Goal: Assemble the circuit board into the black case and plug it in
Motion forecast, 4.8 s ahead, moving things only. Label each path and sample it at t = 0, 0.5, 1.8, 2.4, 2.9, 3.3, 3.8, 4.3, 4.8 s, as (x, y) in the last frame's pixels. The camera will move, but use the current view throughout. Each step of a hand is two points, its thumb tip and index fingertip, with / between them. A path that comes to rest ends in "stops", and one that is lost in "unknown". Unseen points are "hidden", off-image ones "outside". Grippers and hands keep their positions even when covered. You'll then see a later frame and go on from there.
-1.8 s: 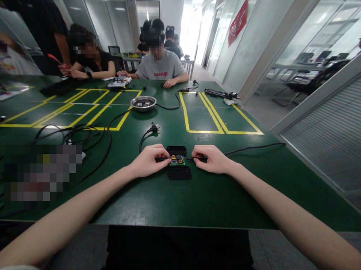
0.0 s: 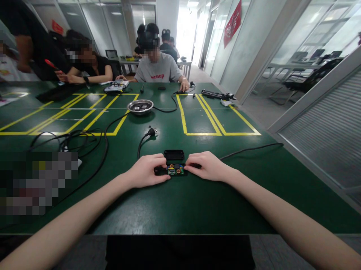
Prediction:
black plastic case lid: (174, 154) (174, 154) (174, 154) (174, 156) (174, 156) (174, 161) (176, 164) (176, 164) (179, 165)
left hand: (168, 177)/(161, 173) (166, 173)/(163, 173) (163, 157)/(161, 156) (166, 158)/(165, 154) (164, 161)/(164, 155) (164, 160)/(164, 159) (167, 176)/(170, 162) (167, 174)/(171, 163) (169, 174)/(172, 164)
right hand: (185, 168)/(188, 171) (185, 165)/(187, 170) (182, 163)/(189, 168) (183, 158)/(179, 154) (183, 159)/(178, 153) (183, 163)/(180, 158) (186, 172)/(184, 166) (185, 174)/(177, 164) (186, 174)/(175, 164)

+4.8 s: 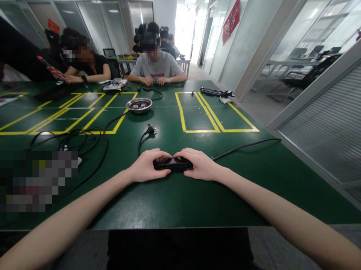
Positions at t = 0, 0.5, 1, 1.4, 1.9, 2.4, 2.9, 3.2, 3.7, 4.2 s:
left hand: (168, 171)/(172, 161) (165, 169)/(169, 162) (166, 169)/(166, 166) (175, 171)/(174, 162) (176, 173)/(173, 165) (176, 167)/(172, 166) (178, 173)/(167, 166) (175, 174)/(166, 167) (176, 172)/(170, 168) (176, 170)/(171, 167)
right hand: (185, 170)/(174, 161) (184, 166)/(173, 160) (183, 167)/(173, 161) (179, 169)/(174, 162) (176, 173)/(176, 165) (179, 171)/(175, 161) (187, 163)/(177, 161) (182, 174)/(178, 165) (178, 172)/(179, 165) (179, 175)/(169, 160)

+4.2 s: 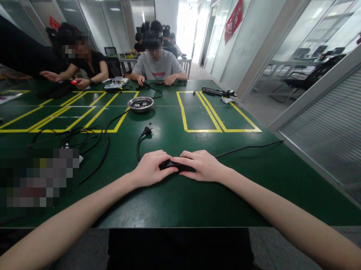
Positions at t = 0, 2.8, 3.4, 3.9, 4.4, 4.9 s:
green circuit board with black power cord: hidden (240, 127) (243, 128) (191, 156) (180, 175) (179, 169)
black plastic case base: (178, 168) (240, 131) (241, 131) (190, 163) (178, 172) (178, 172)
black plastic case lid: (177, 164) (242, 125) (244, 126) (192, 153) (176, 148) (176, 148)
left hand: (177, 169)/(172, 166) (171, 165)/(175, 162) (171, 167)/(175, 164) (172, 166)/(176, 158) (173, 177)/(171, 175) (171, 173)/(170, 171)
right hand: (179, 174)/(170, 159) (239, 127)/(243, 126) (238, 131)/(242, 127) (190, 164)/(184, 155) (180, 183)/(175, 172) (180, 179)/(175, 161)

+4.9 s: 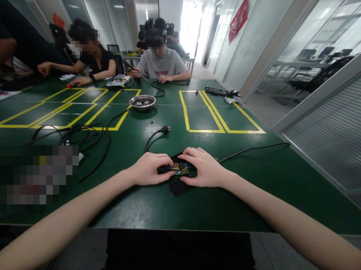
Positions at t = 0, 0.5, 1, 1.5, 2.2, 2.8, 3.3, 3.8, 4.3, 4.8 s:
green circuit board with black power cord: (180, 170) (181, 168) (178, 165) (178, 162) (178, 158) (178, 154) (178, 155) (182, 160) (179, 163) (179, 163)
black plastic case base: (180, 188) (180, 188) (180, 188) (180, 188) (180, 188) (180, 188) (180, 188) (180, 188) (179, 168) (179, 167)
left hand: (173, 173)/(171, 170) (173, 172)/(170, 171) (169, 167)/(170, 166) (165, 161)/(171, 155) (164, 159)/(170, 155) (165, 159)/(166, 160) (166, 159)/(166, 160) (166, 168)/(166, 169) (166, 171)/(170, 169) (168, 170)/(170, 172)
right hand: (181, 179)/(177, 161) (181, 178)/(176, 163) (182, 172)/(179, 163) (181, 169)/(178, 159) (180, 164)/(178, 154) (191, 159)/(194, 162) (193, 159)/(196, 163) (198, 162)/(197, 167) (194, 167)/(191, 171) (190, 168)/(185, 172)

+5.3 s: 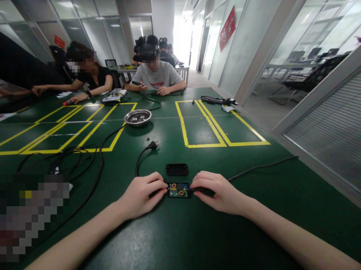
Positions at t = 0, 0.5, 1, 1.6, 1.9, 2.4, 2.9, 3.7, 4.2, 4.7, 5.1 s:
black plastic case base: (179, 194) (179, 194) (178, 193) (180, 199) (180, 199) (180, 199) (180, 199) (180, 199) (181, 200) (182, 202) (183, 203)
black plastic case lid: (177, 170) (177, 170) (177, 170) (175, 170) (176, 172) (178, 177) (178, 180) (179, 185) (180, 188) (180, 191) (181, 192)
left hand: (164, 189)/(167, 191) (164, 190)/(164, 198) (163, 187)/(164, 192) (169, 195)/(171, 174) (167, 196)/(169, 179) (168, 197)/(172, 175) (169, 198)/(174, 176) (169, 198)/(175, 179) (170, 197)/(173, 185) (174, 200)/(176, 188) (173, 198)/(174, 192)
right hand: (195, 192)/(191, 193) (195, 191)/(194, 198) (193, 186)/(188, 187) (186, 185)/(179, 172) (187, 187)/(181, 179) (189, 182)/(186, 177) (189, 183)/(185, 179) (190, 190)/(189, 185) (191, 200)/(180, 188) (190, 194)/(178, 187) (188, 196)/(179, 189)

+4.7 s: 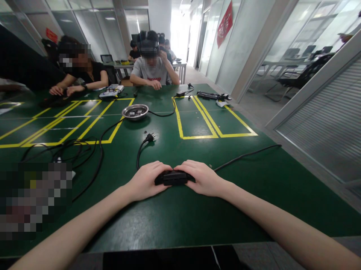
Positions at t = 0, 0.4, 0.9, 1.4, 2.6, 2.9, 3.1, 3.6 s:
black plastic case base: (175, 181) (176, 182) (177, 182) (176, 185) (176, 183) (174, 181) (174, 181) (232, 128)
black plastic case lid: (175, 176) (176, 177) (176, 178) (175, 180) (176, 178) (173, 176) (174, 175) (231, 124)
left hand: (169, 184)/(172, 174) (168, 183)/(170, 178) (173, 187)/(170, 180) (178, 190)/(173, 179) (178, 188)/(170, 179) (174, 184)/(167, 178) (174, 183)/(171, 175) (165, 173)/(170, 159)
right hand: (184, 180)/(173, 174) (183, 181)/(174, 175) (178, 186)/(173, 176) (177, 187)/(175, 177) (178, 188)/(175, 178) (178, 188)/(169, 172) (181, 186)/(167, 175) (225, 131)/(231, 120)

